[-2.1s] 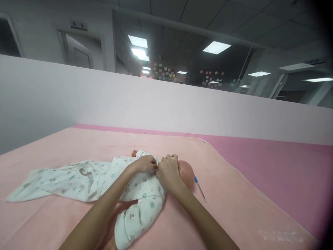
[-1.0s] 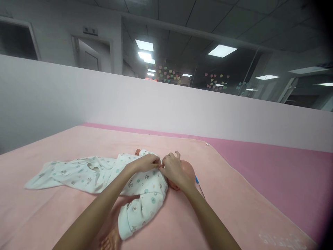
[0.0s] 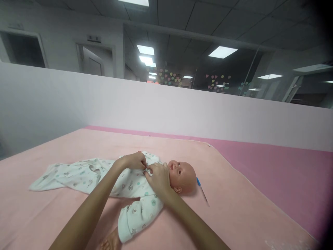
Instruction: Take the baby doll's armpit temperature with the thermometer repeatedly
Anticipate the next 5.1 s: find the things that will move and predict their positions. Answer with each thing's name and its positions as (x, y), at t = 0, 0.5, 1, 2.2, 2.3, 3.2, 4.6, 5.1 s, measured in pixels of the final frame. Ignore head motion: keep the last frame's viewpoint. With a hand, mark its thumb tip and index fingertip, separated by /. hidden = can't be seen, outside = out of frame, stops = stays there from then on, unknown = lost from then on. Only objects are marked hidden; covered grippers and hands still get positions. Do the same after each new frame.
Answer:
white patterned baby onesie: (122, 181) (122, 180) (122, 180) (123, 181) (123, 181) (113, 183) stops
left hand: (144, 168)/(145, 172) (145, 165)/(145, 168) (145, 164)/(146, 166) (147, 164)/(146, 168) (147, 165)/(147, 168) (128, 170)/(132, 171) (132, 166)/(133, 170) (135, 160)/(135, 165)
right hand: (147, 171)/(147, 170) (149, 169)/(147, 167) (149, 169)/(149, 174) (149, 167)/(148, 172) (149, 167)/(148, 167) (134, 171)/(133, 171) (135, 167)/(137, 169) (140, 169)/(139, 168)

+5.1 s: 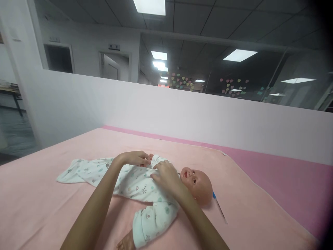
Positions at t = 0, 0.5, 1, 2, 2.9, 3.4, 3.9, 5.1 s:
glass thermometer with blue end: (220, 207) (220, 207) (220, 207) (218, 201) (180, 163) (176, 163) hidden hidden
left hand: (150, 163)/(149, 167) (165, 174)/(165, 174) (165, 164)/(164, 168) (173, 155)/(169, 157) stops
right hand: (154, 172)/(153, 171) (180, 173)/(174, 176) (179, 171)/(177, 177) (216, 194)/(223, 193) (180, 164)/(178, 160) (179, 164)/(175, 165) (178, 166)/(177, 169) (178, 165)/(174, 165)

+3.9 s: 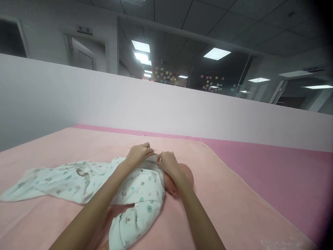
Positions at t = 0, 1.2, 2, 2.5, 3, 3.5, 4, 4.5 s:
left hand: (155, 152)/(151, 154) (154, 153)/(151, 154) (155, 154)/(153, 155) (131, 157)/(141, 157) (124, 168)/(129, 163) (154, 157)/(152, 162) (155, 158)/(148, 162) (156, 159)/(151, 162)
right hand: (161, 162)/(160, 166) (160, 162)/(157, 163) (160, 156)/(157, 153) (165, 162)/(160, 164) (162, 175)/(156, 176) (178, 161)/(175, 161) (174, 160)/(171, 162) (173, 161)/(167, 171)

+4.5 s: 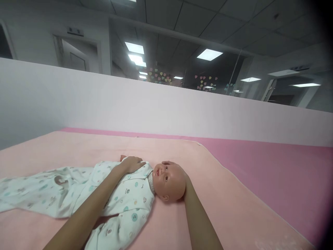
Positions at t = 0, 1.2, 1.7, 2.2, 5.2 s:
right hand: (163, 163)/(157, 175) (168, 161)/(161, 161) (171, 159)/(160, 163) (170, 161)/(159, 170) (180, 145)/(173, 146)

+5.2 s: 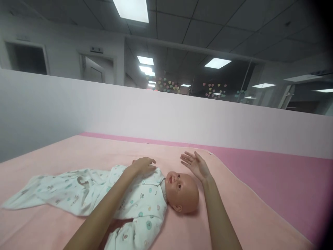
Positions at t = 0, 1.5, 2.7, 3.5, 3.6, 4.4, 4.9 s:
glass thermometer with blue end: hidden hidden (155, 170) (160, 148) (160, 145) (168, 141) (169, 142)

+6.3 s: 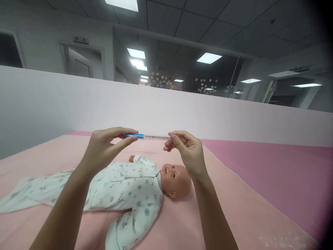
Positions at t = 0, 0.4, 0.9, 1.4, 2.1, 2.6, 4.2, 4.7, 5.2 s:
glass thermometer with blue end: (148, 137) (145, 138) (144, 141) (155, 147) (194, 178) (193, 186) stops
left hand: (137, 138)/(137, 135) (137, 139)/(137, 136) (136, 144)/(136, 138) (144, 151)/(147, 145) (148, 155)/(146, 152) (156, 165)/(156, 165) unknown
right hand: (174, 136)/(169, 136) (166, 143)/(164, 138) (165, 147)/(165, 140) (173, 146)/(169, 145) (199, 181)/(201, 180) (193, 163)/(195, 166) (158, 175)/(156, 178) stops

